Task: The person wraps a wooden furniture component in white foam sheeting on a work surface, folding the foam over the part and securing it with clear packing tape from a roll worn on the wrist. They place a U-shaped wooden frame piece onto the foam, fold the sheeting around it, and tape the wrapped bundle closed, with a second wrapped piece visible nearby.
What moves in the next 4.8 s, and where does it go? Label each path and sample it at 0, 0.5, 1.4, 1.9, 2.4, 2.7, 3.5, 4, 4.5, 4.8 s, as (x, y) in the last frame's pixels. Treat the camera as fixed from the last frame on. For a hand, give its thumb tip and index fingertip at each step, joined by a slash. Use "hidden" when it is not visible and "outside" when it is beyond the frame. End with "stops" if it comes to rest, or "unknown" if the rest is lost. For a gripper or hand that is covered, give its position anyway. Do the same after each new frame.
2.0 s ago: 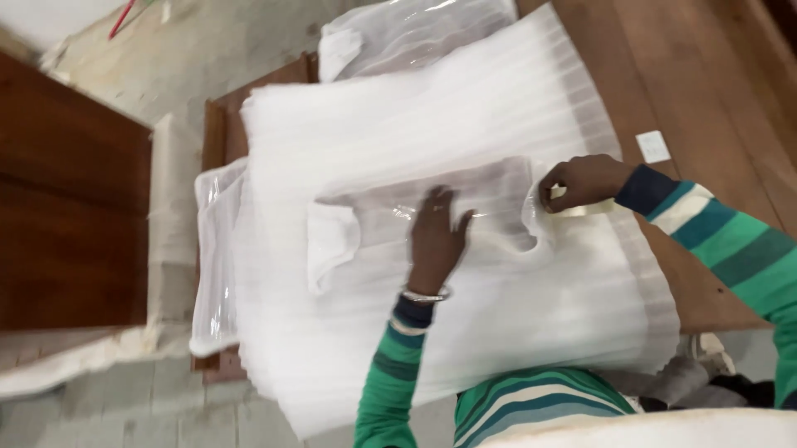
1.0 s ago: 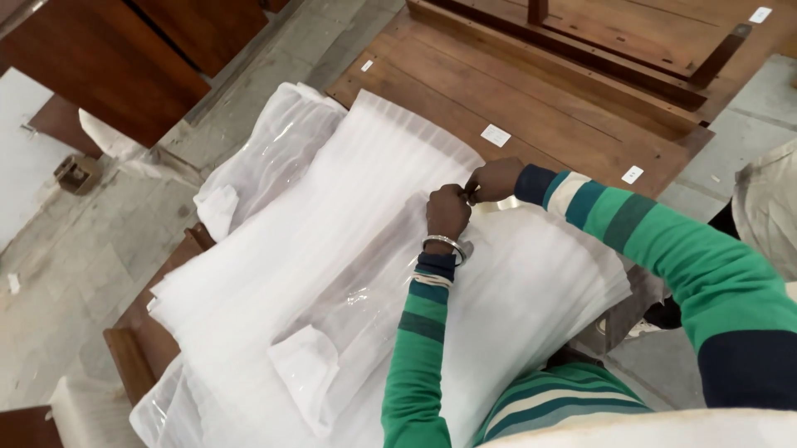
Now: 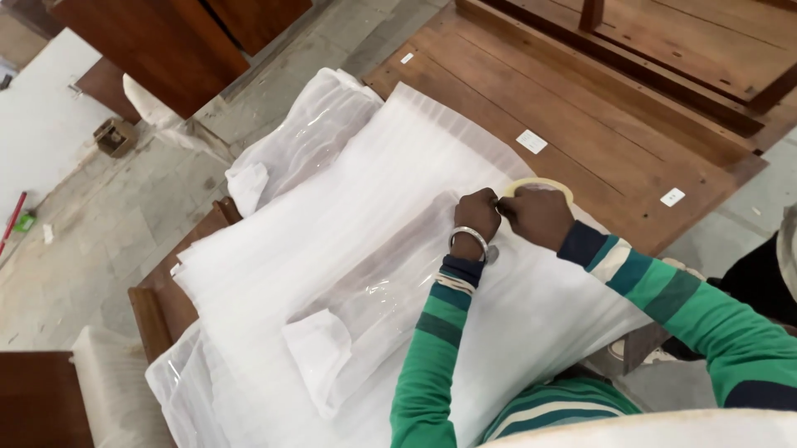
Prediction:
roll of clear packing tape: (538, 199) (538, 206) (604, 233) (610, 253) (454, 317) (432, 340) (441, 435) (444, 418) (452, 412) (457, 366)
foam-wrapped wooden piece: (380, 299) (380, 298) (373, 297) (376, 295) (376, 295) (376, 295) (376, 295) (394, 301) (424, 263) (473, 179)
left hand: (494, 202)/(496, 200) (496, 206)/(496, 209) (489, 219)/(478, 221) (529, 224)/(516, 217) (447, 298)/(450, 261) (447, 321)/(421, 291) (427, 350)/(416, 336) (423, 341)/(424, 327) (438, 333)/(412, 314) (471, 292)/(442, 259)
right hand: (507, 210)/(503, 208) (508, 205)/(506, 202) (600, 238)/(597, 230) (609, 251)/(602, 247) (466, 331)/(455, 322) (460, 316)/(440, 287) (394, 254)/(388, 225) (417, 274)/(396, 244) (483, 268)/(443, 223) (539, 219)/(517, 184)

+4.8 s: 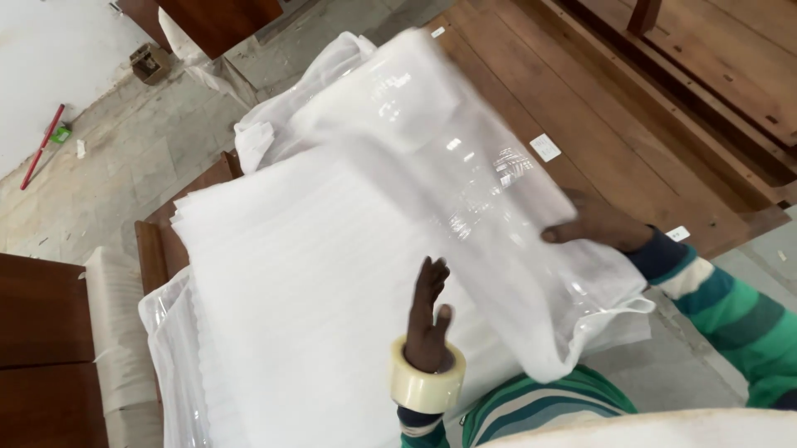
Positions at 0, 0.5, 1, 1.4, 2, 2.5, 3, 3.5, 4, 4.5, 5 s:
roll of clear packing tape: (426, 377) (457, 381) (459, 383) (459, 387) (456, 424) (458, 419) (460, 422) (461, 425) (460, 422) (451, 417) (444, 410)
foam-wrapped wooden piece: (473, 197) (638, 135) (607, 147) (606, 138) stops
stack of white foam sheets: (392, 280) (392, 280) (392, 280) (392, 280) (379, 281) (377, 283) (360, 278) (379, 284) (381, 291) (364, 298) (351, 297)
left hand: (454, 308)/(435, 265) (510, 336)/(475, 292) (508, 335)/(473, 294) (504, 330)/(472, 293) (487, 351)/(446, 321) (484, 350)/(446, 321) (486, 352)/(448, 324) (488, 354)/(452, 326) (490, 351)/(453, 322) (488, 355)/(456, 319) (486, 356)/(452, 318)
right hand: (544, 241)/(531, 197) (669, 163)/(683, 131) (636, 154)/(663, 114) (571, 216)/(573, 169) (508, 257)/(514, 202) (493, 250)/(502, 223) (466, 277)/(470, 240) (512, 263)/(525, 227) (544, 274)/(560, 244) (545, 288)/(578, 245) (526, 317)/(558, 280)

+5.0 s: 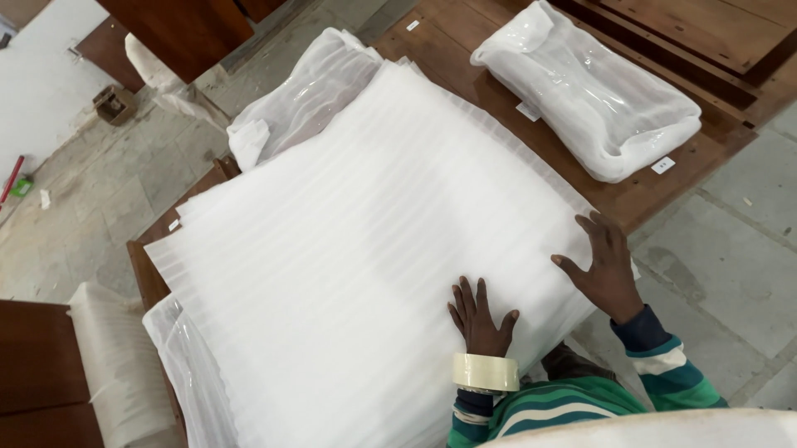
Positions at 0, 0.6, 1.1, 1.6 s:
stack of white foam sheets: (380, 268) (376, 270) (363, 261) (375, 265)
right hand: (555, 259)/(581, 217) (520, 198)/(559, 148) (465, 248)/(451, 213) (488, 203)/(503, 187)

